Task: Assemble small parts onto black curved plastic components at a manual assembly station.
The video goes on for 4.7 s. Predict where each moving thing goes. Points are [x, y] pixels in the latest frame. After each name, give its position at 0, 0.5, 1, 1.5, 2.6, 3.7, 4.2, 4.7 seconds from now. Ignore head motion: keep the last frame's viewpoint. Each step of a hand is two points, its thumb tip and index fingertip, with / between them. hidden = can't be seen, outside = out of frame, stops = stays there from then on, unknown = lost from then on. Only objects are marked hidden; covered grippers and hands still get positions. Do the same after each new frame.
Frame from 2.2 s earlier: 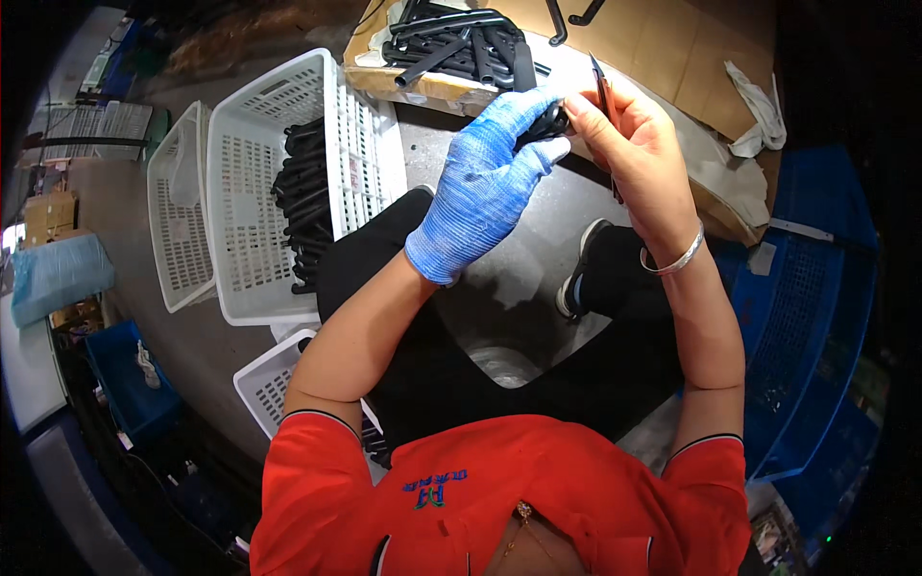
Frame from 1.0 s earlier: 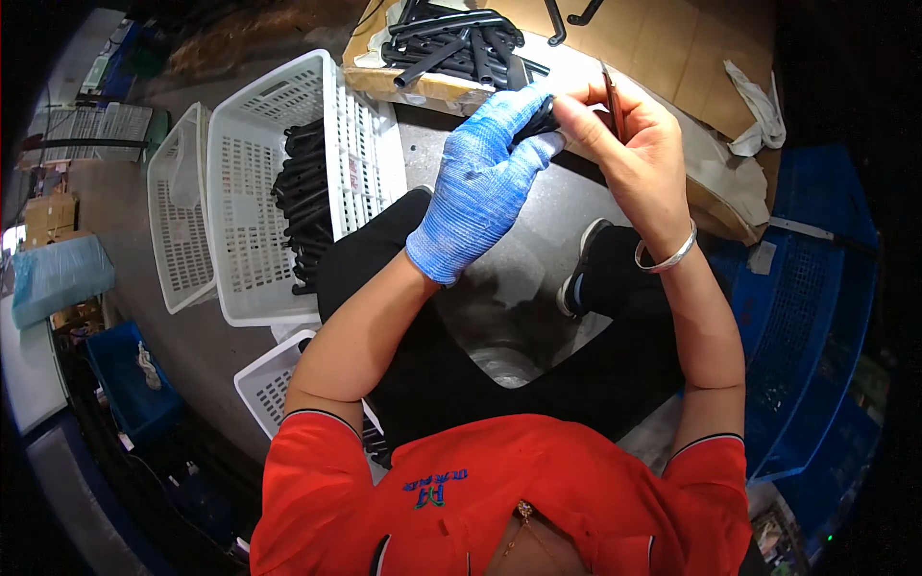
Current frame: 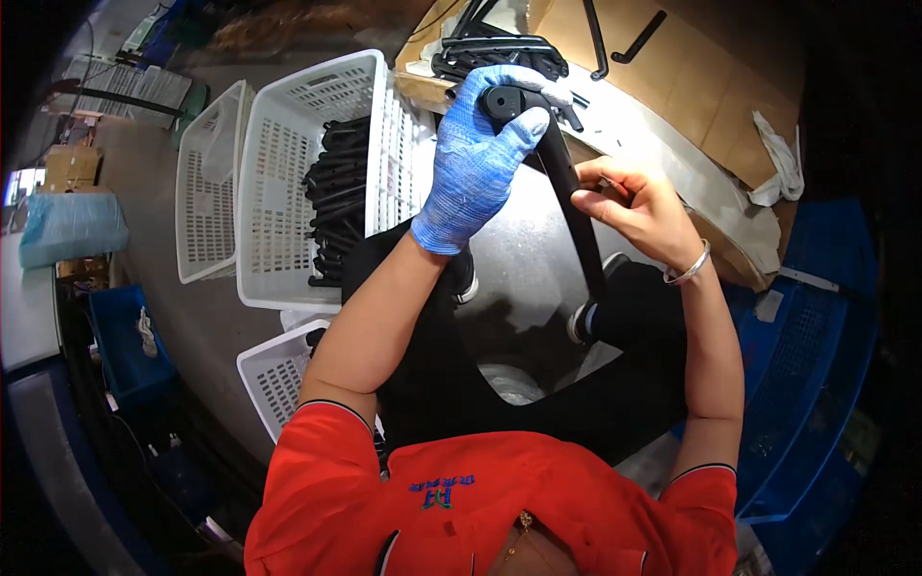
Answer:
black curved plastic tube: [565, 180] [574, 167] [269, 152] [351, 161] hidden hidden hidden hidden
black curved plastic tube: [596, 37] [596, 37] [596, 37] [596, 37] [596, 37] [619, 136] [619, 117] [619, 119]
red-handled trimming knife: [612, 187] [604, 167] [671, 158] hidden [629, 92] [677, 182] [670, 145] [671, 142]
left hand: [542, 114]/[537, 89] [547, 134]/[538, 122] [237, 157]/[244, 157] [356, 161]/[333, 162] [318, 171]/[326, 163] [601, 196]/[596, 186] [620, 202]/[615, 194] [610, 186]/[604, 150]
right hand: [579, 205]/[572, 188] [582, 172]/[571, 157] [647, 144]/[636, 142] [631, 159]/[624, 163] [624, 99]/[621, 84] [698, 100]/[678, 101] [635, 120]/[624, 109] [637, 118]/[629, 106]

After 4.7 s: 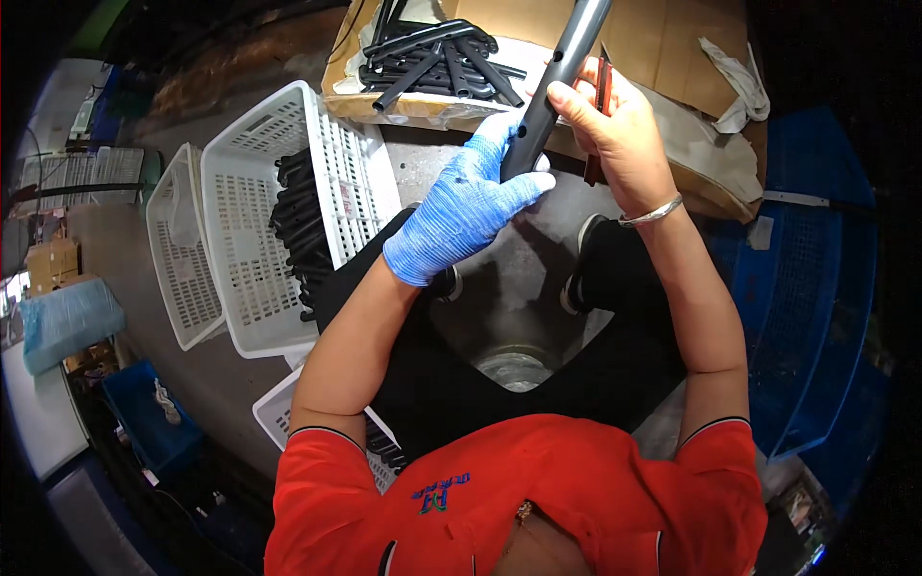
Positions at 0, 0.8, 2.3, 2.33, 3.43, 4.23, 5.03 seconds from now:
black curved plastic tube: [555, 84] [528, 76] [516, 68] [516, 68] [561, 82] [540, 74] [500, 65]
red-handled trimming knife: [602, 101] [568, 105] [538, 138] [537, 138] [594, 101] [570, 111] [525, 118]
left hand: [544, 169]/[532, 130] [544, 170]/[540, 151] [515, 169]/[517, 139] [514, 166]/[515, 141] [542, 156]/[516, 117] [551, 165]/[551, 152] [520, 135]/[504, 121]
right hand: [555, 87]/[546, 74] [538, 124]/[528, 88] [549, 146]/[545, 134] [549, 145]/[545, 133] [558, 81]/[545, 73] [528, 132]/[520, 96] [544, 135]/[535, 118]

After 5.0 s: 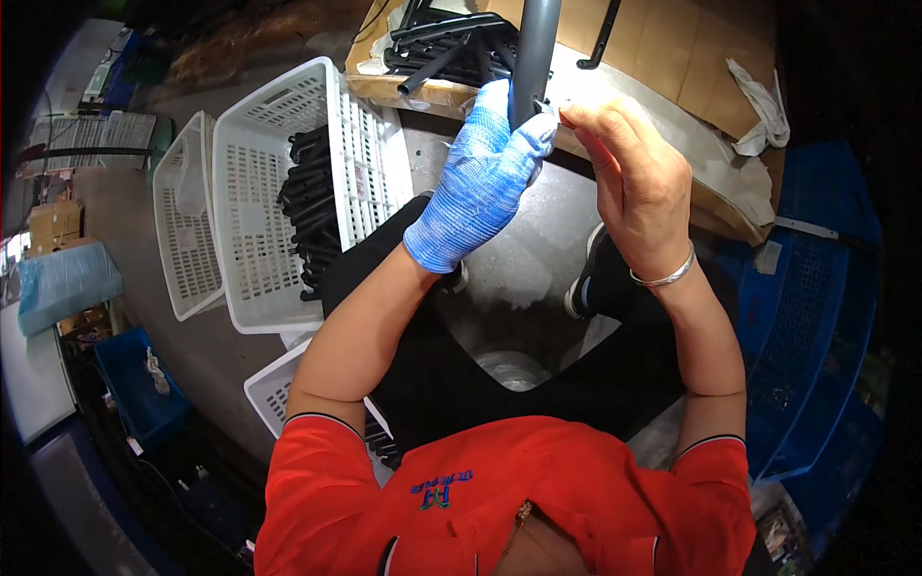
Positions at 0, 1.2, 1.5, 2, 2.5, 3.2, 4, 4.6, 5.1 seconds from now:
black curved plastic tube: [534, 60] [530, 61] [527, 61] [527, 61] [528, 61] [565, 71] [576, 51] [619, 118] [538, 144]
red-handled trimming knife: [562, 115] [555, 115] [553, 115] [551, 115] [560, 119] [602, 117] [605, 113] [697, 95] [606, 96]
left hand: [555, 132]/[539, 115] [531, 159]/[546, 118] [534, 160]/[544, 118] [529, 162]/[542, 126] [546, 166]/[549, 119] [572, 151]/[547, 99] [573, 150]/[558, 101] [582, 220]/[573, 183] [566, 144]/[548, 111]
right hand: [579, 134]/[573, 116] [580, 141]/[571, 126] [578, 141]/[569, 127] [575, 141]/[566, 131] [581, 135]/[573, 117] [565, 124]/[558, 108] [558, 125]/[558, 109] [664, 55]/[656, 46] [579, 92]/[580, 73]

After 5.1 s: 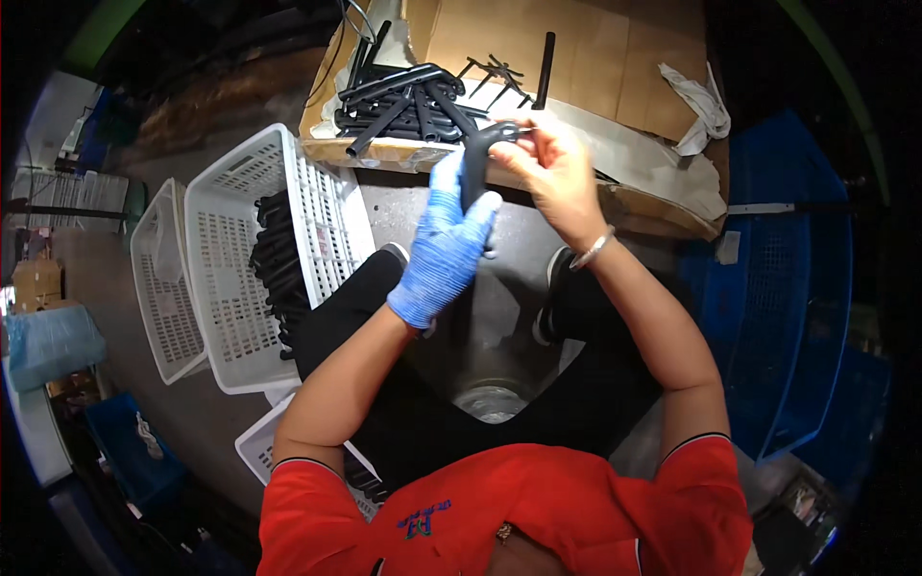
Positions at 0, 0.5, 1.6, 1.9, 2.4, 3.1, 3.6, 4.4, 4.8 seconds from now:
black curved plastic tube: [471, 194] [445, 194] [484, 264] [496, 272] [438, 297] [435, 288] [430, 297] [442, 299] [449, 298]
red-handled trimming knife: [530, 137] [527, 76] hidden hidden [521, 127] [489, 151] [490, 159] [518, 143] [531, 139]
left hand: [495, 191]/[478, 162] [461, 208]/[460, 203] [516, 194]/[502, 144] [543, 177]/[538, 134] [489, 171]/[492, 149] [477, 161]/[483, 142] [483, 167]/[481, 160] [492, 170]/[487, 160] [491, 185]/[484, 157]
right hand: [504, 138]/[504, 119] [528, 76]/[534, 79] [842, 312]/[841, 310] [709, 208]/[703, 199] [489, 131]/[482, 134] [500, 167]/[498, 149] [500, 174]/[499, 155] [502, 157]/[506, 144] [490, 161]/[490, 147]

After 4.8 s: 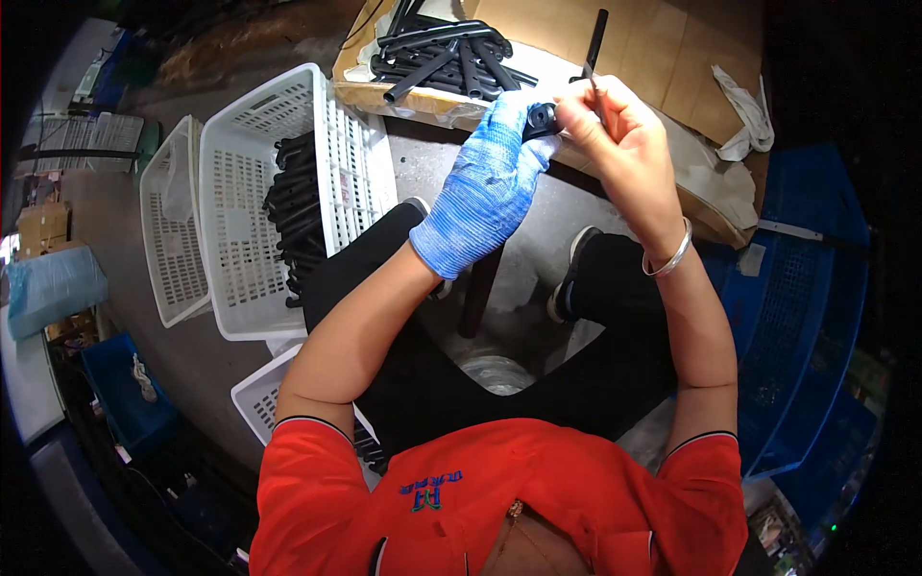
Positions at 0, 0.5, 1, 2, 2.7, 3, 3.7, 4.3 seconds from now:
black curved plastic tube: [488, 259] [567, 160] [517, 90] [509, 85] [516, 83] [516, 82] [529, 119] [509, 96]
red-handled trimming knife: [599, 107] [617, 140] [584, 103] [561, 127] [562, 128] [571, 131] [579, 146] [586, 157]
left hand: [547, 146]/[541, 117] [557, 149]/[575, 135] [542, 132]/[548, 102] [555, 134]/[547, 125] [552, 133]/[547, 112] [548, 134]/[537, 117] [487, 118]/[494, 88] [450, 74]/[457, 42]
right hand: [554, 121]/[554, 107] [588, 148]/[555, 121] [590, 113]/[594, 104] [566, 141]/[573, 124] [566, 138]/[572, 122] [577, 125]/[583, 117] [573, 153]/[577, 122] [547, 161]/[574, 139]

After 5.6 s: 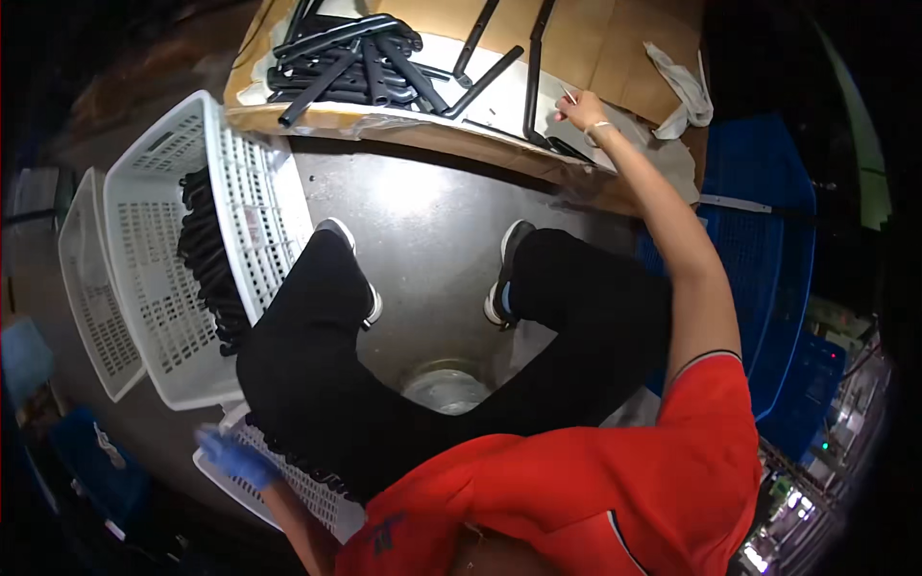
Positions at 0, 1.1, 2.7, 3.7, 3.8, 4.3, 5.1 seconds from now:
black curved plastic tube: [532, 92] [473, 145] [436, 43] [445, 46] [445, 46] [427, 44] [448, 65]
red-handled trimming knife: [568, 101] [595, 261] [507, 191] hidden hidden [543, 124] [556, 145]
left hand: [204, 435]/[203, 422] [366, 275]/[350, 227] [502, 200]/[468, 127] [468, 209]/[476, 179] [470, 202]/[476, 172] [477, 168]/[458, 162] [455, 169]/[483, 181]
right hand: [550, 99]/[554, 110] [580, 137]/[531, 173] [522, 196]/[529, 185] unknown

